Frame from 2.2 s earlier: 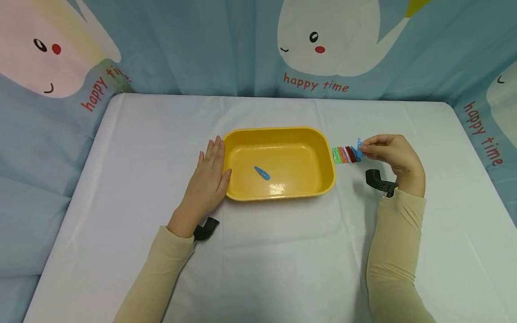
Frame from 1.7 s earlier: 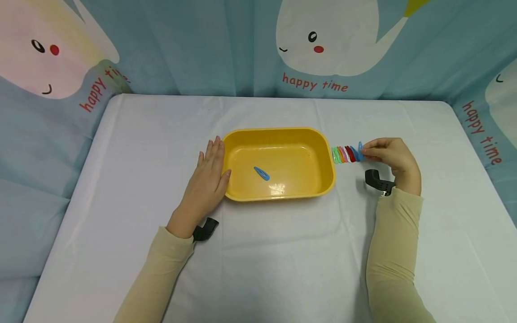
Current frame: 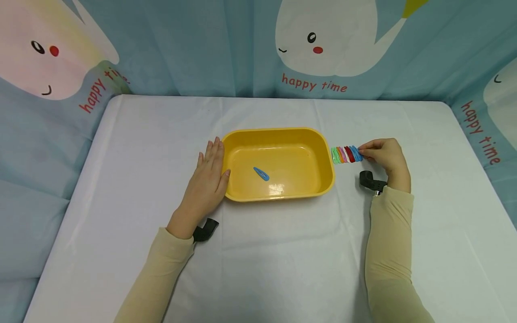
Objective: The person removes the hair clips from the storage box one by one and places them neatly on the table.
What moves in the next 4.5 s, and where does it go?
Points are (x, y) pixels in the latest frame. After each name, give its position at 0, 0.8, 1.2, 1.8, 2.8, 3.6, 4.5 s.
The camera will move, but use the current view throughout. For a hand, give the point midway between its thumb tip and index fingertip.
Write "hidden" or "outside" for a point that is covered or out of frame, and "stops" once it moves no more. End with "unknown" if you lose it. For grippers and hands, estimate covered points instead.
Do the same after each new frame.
right hand: (357, 149) (357, 149) (359, 148) (361, 142) (341, 137) (315, 147) (280, 157)

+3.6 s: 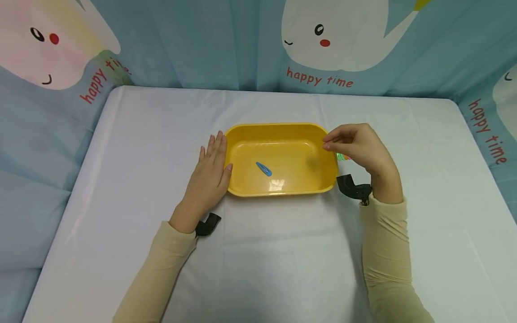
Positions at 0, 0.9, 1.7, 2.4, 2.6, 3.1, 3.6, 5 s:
blue snap hair clip: (264, 169) (264, 169) (264, 169) (264, 169) (263, 170) (265, 170) (265, 169) (285, 156)
right hand: (320, 144) (284, 153) (259, 159) (258, 165) (258, 167) (261, 168) (259, 167) (283, 154)

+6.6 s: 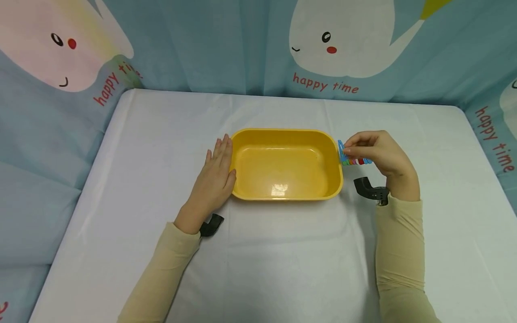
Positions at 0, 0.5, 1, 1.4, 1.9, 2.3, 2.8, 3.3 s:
blue snap hair clip: (343, 151) (345, 150) (354, 150) (360, 149) (366, 150) (370, 152) stops
right hand: (342, 150) (345, 150) (353, 149) (359, 148) (364, 149) (369, 150) stops

